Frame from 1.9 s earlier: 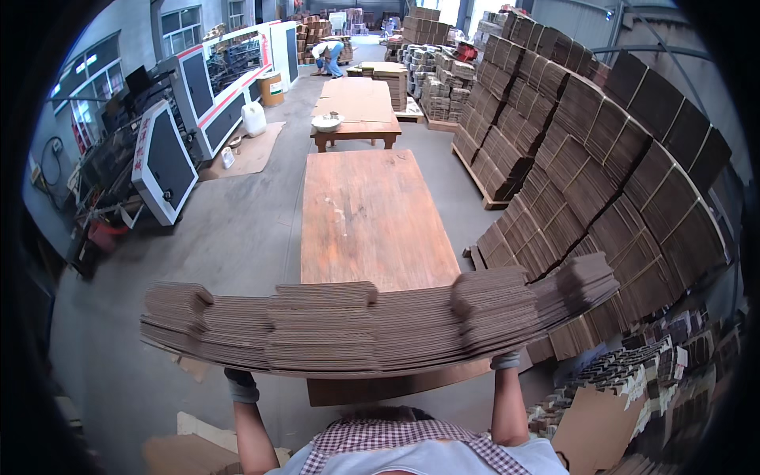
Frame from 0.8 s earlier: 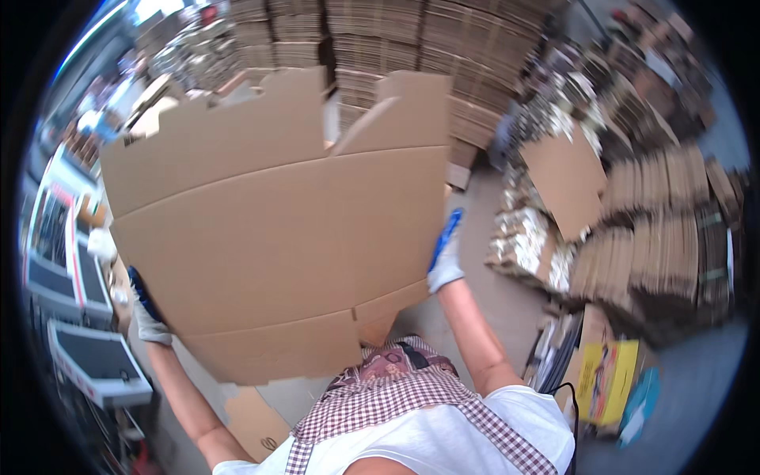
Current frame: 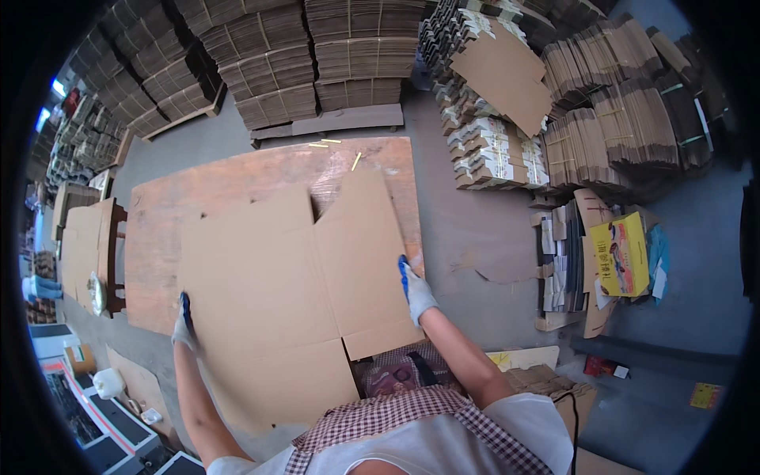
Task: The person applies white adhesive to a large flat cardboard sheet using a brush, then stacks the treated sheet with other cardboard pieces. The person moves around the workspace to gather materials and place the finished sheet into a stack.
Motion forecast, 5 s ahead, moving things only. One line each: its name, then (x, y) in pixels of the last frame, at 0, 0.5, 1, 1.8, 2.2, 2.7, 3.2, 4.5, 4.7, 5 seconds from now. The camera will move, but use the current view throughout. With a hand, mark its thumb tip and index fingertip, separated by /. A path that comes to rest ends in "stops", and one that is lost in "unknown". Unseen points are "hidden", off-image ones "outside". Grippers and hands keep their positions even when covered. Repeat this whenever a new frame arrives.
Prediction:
stack of flat brown cardboard sheets: (297, 297) (373, 254) (358, 269) (363, 265) (361, 252) (374, 249) (366, 237) (426, 236) (425, 238) (429, 242)
left hand: (185, 291)/(209, 293) (252, 215)/(270, 225) (243, 238)/(264, 249) (234, 229)/(223, 229) (392, 262)/(397, 238) (407, 267)/(414, 243) (390, 268)/(398, 244) (468, 283)/(484, 247) (467, 286)/(480, 244) (471, 279)/(476, 244)
right hand: (406, 260)/(395, 271) (498, 255)/(482, 259) (478, 237)/(464, 247) (480, 238)/(464, 250) (471, 243)/(466, 248) (478, 252)/(471, 264) (448, 270)/(469, 272) (478, 282)/(462, 282) (466, 288)/(461, 280) (462, 289)/(450, 284)

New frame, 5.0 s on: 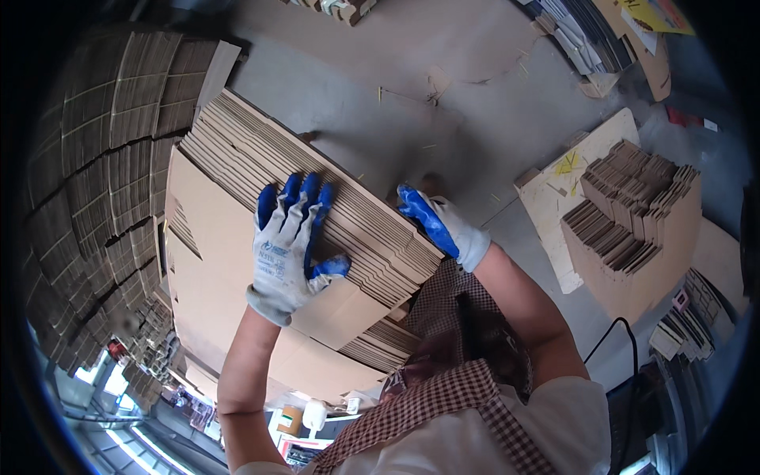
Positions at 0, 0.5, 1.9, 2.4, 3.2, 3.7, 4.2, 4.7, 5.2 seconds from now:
stack of flat brown cardboard sheets: (279, 249) (290, 239) (290, 229) (291, 231) (279, 234) stops
left hand: (356, 259)/(329, 183) (376, 234)/(357, 174) (379, 243)/(363, 185) (381, 245)/(362, 187) (388, 255)/(372, 203) (380, 258)/(366, 212) (362, 241)/(367, 199) (354, 241)/(366, 214) (331, 247)/(348, 213)
right hand: (406, 205)/(395, 198) (404, 215)/(391, 209) (399, 216)/(387, 214) (398, 216)/(389, 217) (398, 225)/(396, 217) (403, 225)/(399, 221) (410, 214)/(401, 215) (409, 220)/(406, 217) (392, 243)/(394, 214)

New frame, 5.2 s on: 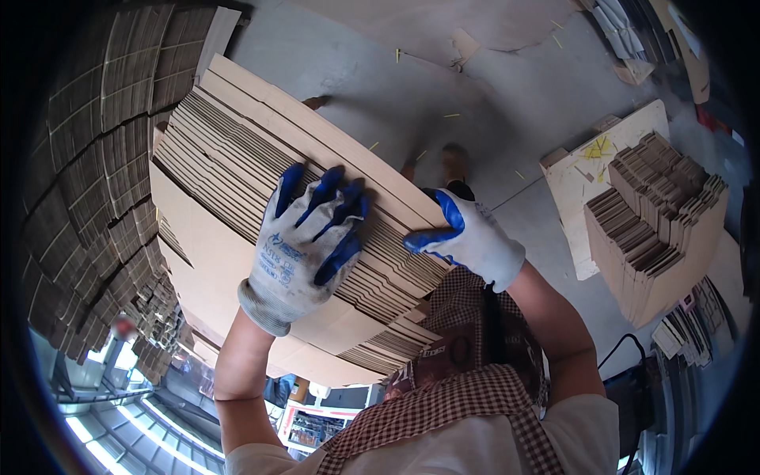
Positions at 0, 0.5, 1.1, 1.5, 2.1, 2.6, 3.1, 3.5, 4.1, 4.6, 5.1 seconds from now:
stack of flat brown cardboard sheets: (279, 232) (282, 234) (285, 244) (282, 248) (288, 247) (293, 243) (301, 239) (300, 238) (290, 238) (290, 236) (281, 236)
left hand: (337, 246)/(358, 206) (367, 271)/(361, 214) (371, 299)/(361, 222) (363, 311)/(347, 234) (397, 302)/(391, 212) (387, 310)/(380, 222) (384, 267)/(379, 206) (382, 264)/(383, 207) (395, 254)/(404, 226) (378, 250)/(396, 235) (382, 255)/(402, 242)
right hand: (411, 238)/(414, 201) (415, 238)/(424, 198) (416, 238)/(430, 196) (416, 229)/(433, 189) (417, 226)/(434, 191) (414, 222)/(421, 203) (417, 218)/(425, 209) (416, 218)/(427, 208) (424, 233)/(427, 183) (421, 227)/(429, 189) (424, 228)/(431, 182)

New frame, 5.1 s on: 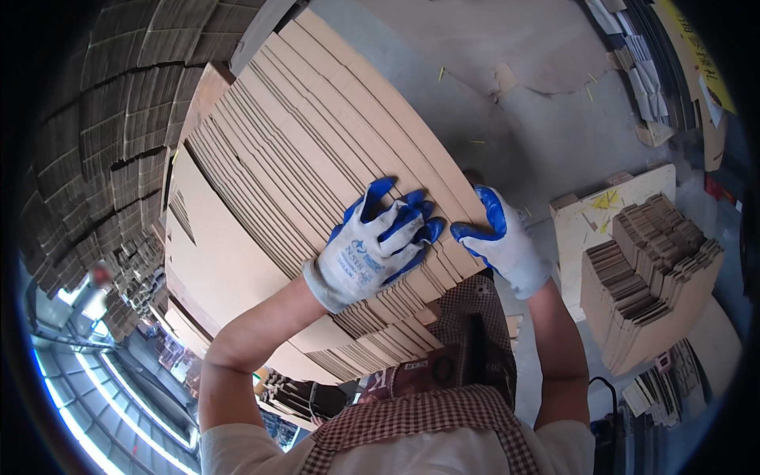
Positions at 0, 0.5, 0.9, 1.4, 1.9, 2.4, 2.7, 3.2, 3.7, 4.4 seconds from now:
stack of flat brown cardboard sheets: (309, 208) (324, 222) (310, 224) (307, 224) (317, 226) (321, 231) (320, 233) (310, 234) (307, 235) (320, 242)
left hand: (405, 250)/(429, 240) (395, 246)/(417, 220) (400, 239)/(428, 220) (394, 248)/(417, 233) (363, 249)/(378, 235) (357, 251)/(369, 240) (358, 252)/(368, 244) (361, 256)/(374, 238) (378, 244)/(395, 230) (353, 253)/(368, 241)
right hand: (454, 229)/(467, 188) (444, 240)/(485, 175) (445, 240)/(486, 177) (447, 239)/(488, 177) (431, 253)/(472, 191) (420, 252)/(453, 195) (424, 251)/(457, 194) (428, 250)/(458, 192) (431, 252)/(459, 194) (412, 269)/(439, 213)

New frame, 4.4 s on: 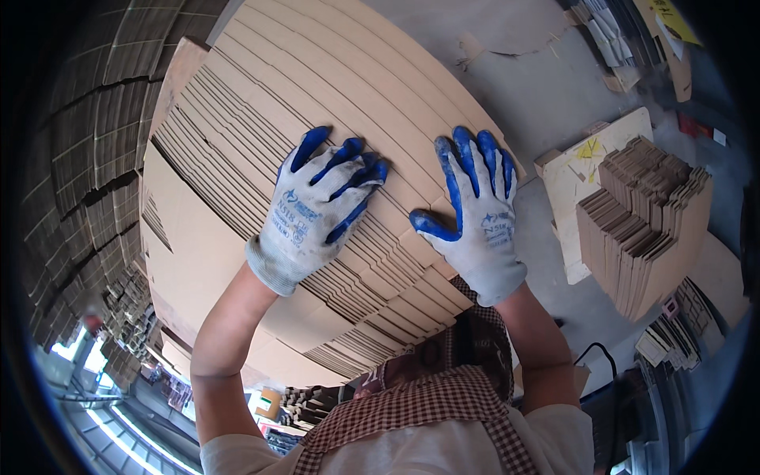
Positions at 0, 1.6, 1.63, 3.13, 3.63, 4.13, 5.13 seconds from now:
stack of flat brown cardboard sheets: (315, 196) (294, 195) (294, 195) (286, 217) (285, 222) (281, 229) (282, 232)
left hand: (355, 205)/(371, 184) (383, 234)/(402, 219) (382, 235)/(401, 218) (358, 288)/(351, 201) (351, 294)/(343, 210) (339, 301)/(331, 218) (349, 304)/(344, 218)
right hand: (423, 216)/(444, 142) (429, 212)/(451, 137) (429, 212)/(451, 137) (394, 234)/(394, 169) (401, 229)/(399, 164) (400, 230)/(398, 164) unknown

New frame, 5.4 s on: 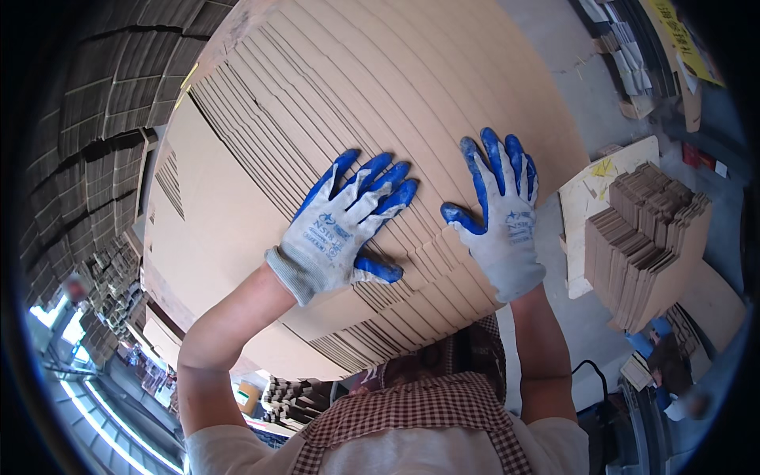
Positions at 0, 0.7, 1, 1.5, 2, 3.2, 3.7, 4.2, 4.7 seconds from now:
stack of flat brown cardboard sheets: (344, 184) (342, 181) (334, 182) (343, 194) (331, 196) (336, 209) (333, 208) (329, 208) (326, 208)
left hand: (405, 277)/(413, 184) (428, 282)/(447, 189) (425, 279)/(441, 185) (402, 270)/(409, 183) (393, 281)/(402, 195) (382, 288)/(392, 203) unknown
right hand: (452, 210)/(467, 143) (463, 197)/(468, 143) (465, 194)/(469, 142) (430, 219)/(449, 155) (438, 218)/(450, 156) (424, 220)/(451, 157) unknown

